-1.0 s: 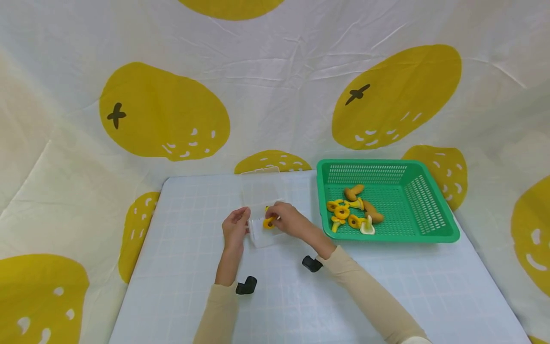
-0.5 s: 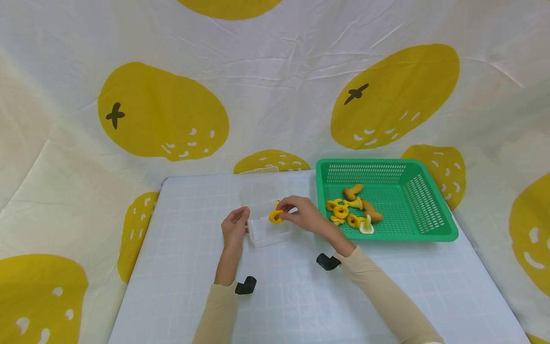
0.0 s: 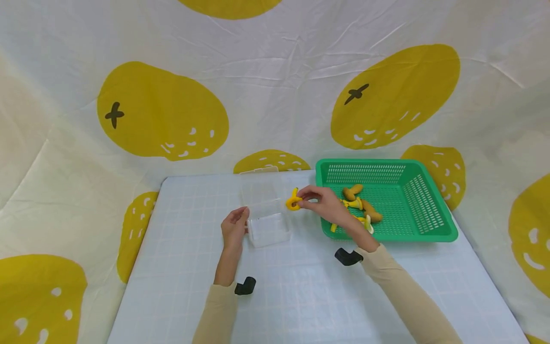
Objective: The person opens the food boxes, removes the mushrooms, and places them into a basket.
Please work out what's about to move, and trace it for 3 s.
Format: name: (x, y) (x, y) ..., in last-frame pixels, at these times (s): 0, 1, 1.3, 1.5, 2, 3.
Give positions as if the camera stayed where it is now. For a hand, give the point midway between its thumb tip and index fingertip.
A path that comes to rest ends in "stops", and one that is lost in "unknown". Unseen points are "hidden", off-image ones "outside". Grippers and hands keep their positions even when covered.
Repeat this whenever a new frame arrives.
yellow toy ring and mushroom bunch: (293, 204) (331, 188) (335, 186) (337, 187) (335, 189) (330, 194)
right hand: (297, 201) (338, 188) (342, 186) (342, 186) (340, 188) (335, 191)

